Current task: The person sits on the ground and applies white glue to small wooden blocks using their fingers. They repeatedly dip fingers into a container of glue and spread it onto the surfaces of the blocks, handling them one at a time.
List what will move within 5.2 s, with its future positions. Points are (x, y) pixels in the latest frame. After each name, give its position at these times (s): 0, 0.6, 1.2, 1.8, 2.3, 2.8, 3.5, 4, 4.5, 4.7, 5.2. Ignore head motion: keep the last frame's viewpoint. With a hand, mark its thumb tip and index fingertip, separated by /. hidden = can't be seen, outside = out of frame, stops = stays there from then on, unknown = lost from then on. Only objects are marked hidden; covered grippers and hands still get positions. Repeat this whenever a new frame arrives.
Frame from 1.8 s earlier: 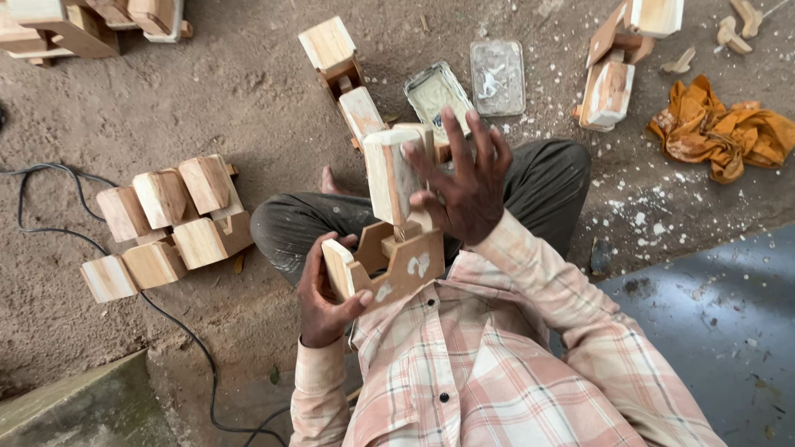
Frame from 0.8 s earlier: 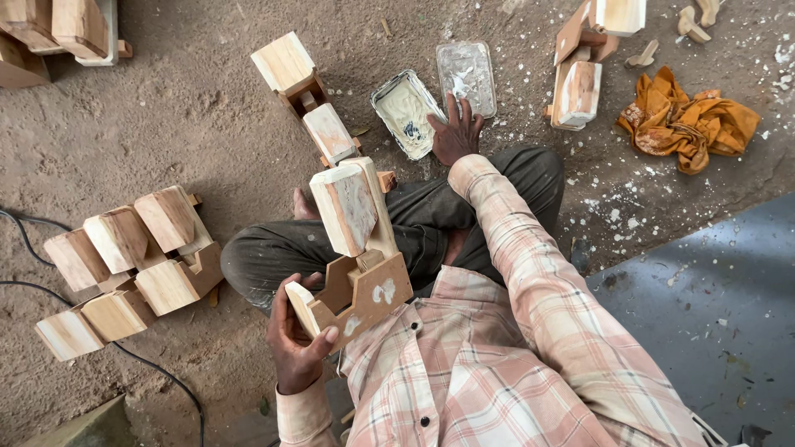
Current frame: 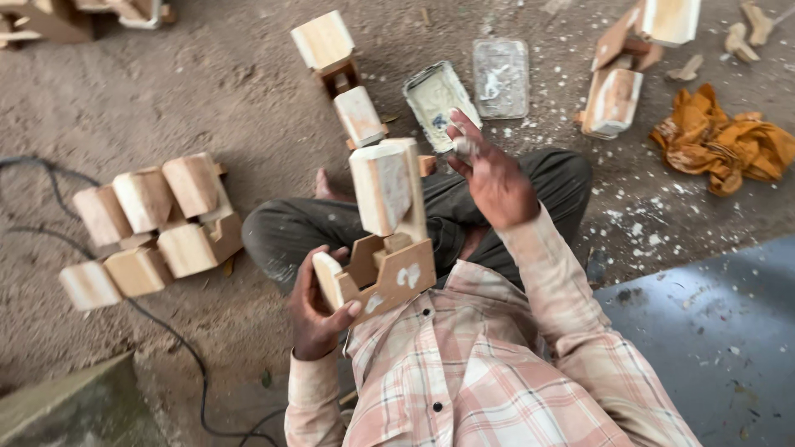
wooden toy truck: (384, 238) (386, 241) (389, 241) (387, 241) (387, 242) (383, 240) (382, 235) (368, 238) (362, 240) (368, 230) (358, 177)
left hand: (355, 304)/(324, 247) (356, 311)/(327, 250) (357, 310)/(327, 248) (356, 311)/(326, 248) (358, 312)/(328, 248) (354, 311)/(324, 249) (362, 309)/(319, 241) (345, 325)/(300, 232) (307, 337)/(282, 206) (273, 334)/(225, 184) (291, 268)/(323, 199)
right hand: (482, 162)/(460, 136) (427, 200)/(402, 184) (423, 190)/(398, 173) (413, 213)/(400, 156) (412, 236)/(398, 187) (413, 250)/(400, 192) (454, 188)/(450, 146) (476, 185)/(445, 123) (470, 230)/(465, 109) (478, 215)/(486, 104) (480, 209)/(496, 125)

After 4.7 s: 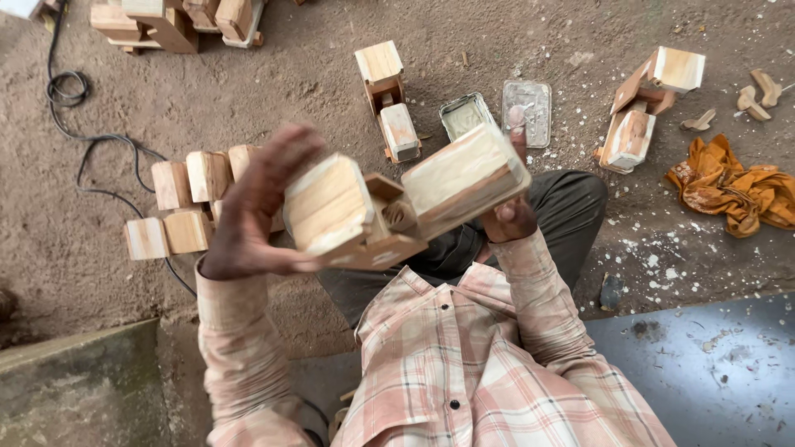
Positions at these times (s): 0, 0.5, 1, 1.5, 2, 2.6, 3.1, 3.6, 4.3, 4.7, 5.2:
wooden toy truck: (400, 209) (395, 176) (348, 193) (333, 218) (324, 222) (334, 226) (344, 221) (353, 221) (326, 247) (326, 253) (333, 245)
left hand: (312, 270)/(297, 142) (325, 249)/(362, 195) (308, 177)/(354, 130) (328, 218)/(377, 189) (321, 213)/(366, 184) (330, 206)/(382, 167) (337, 191)/(391, 161) (342, 186)/(400, 165) (340, 198)/(370, 191) (334, 204)/(367, 188) (339, 197)/(365, 178)
right hand: (498, 215)/(513, 127) (500, 214)/(520, 147) (416, 255)/(498, 205) (443, 350)/(456, 242) (431, 354)/(448, 289) (418, 362)/(400, 273) (447, 344)/(435, 252) (456, 328)/(435, 256) (496, 160)/(489, 142) (489, 163)/(482, 146) (487, 162)/(477, 151)

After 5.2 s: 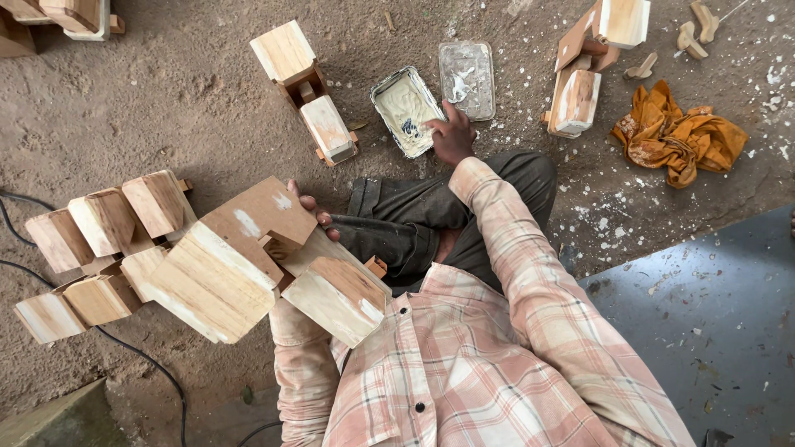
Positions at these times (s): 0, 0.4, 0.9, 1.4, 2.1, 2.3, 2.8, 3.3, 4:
wooden toy truck: (273, 267) (292, 255) (305, 254) (306, 254) (312, 254) (311, 254) (312, 252) (313, 247) (305, 247)
left hand: (266, 213)/(293, 181) (271, 217)/(307, 177) (274, 222)/(323, 180) (274, 217)/(337, 184) (276, 227)/(323, 182) (277, 227)/(324, 182) (284, 225)/(331, 183) (289, 220)/(338, 182) (282, 221)/(333, 180)
right hand: (428, 128)/(415, 116) (434, 164)/(418, 142) (391, 267)/(370, 270) (389, 270)/(363, 281) (383, 253)/(356, 261) (376, 265)/(355, 275) (390, 283)/(374, 301) (398, 283)/(381, 300) (408, 282)/(386, 310)

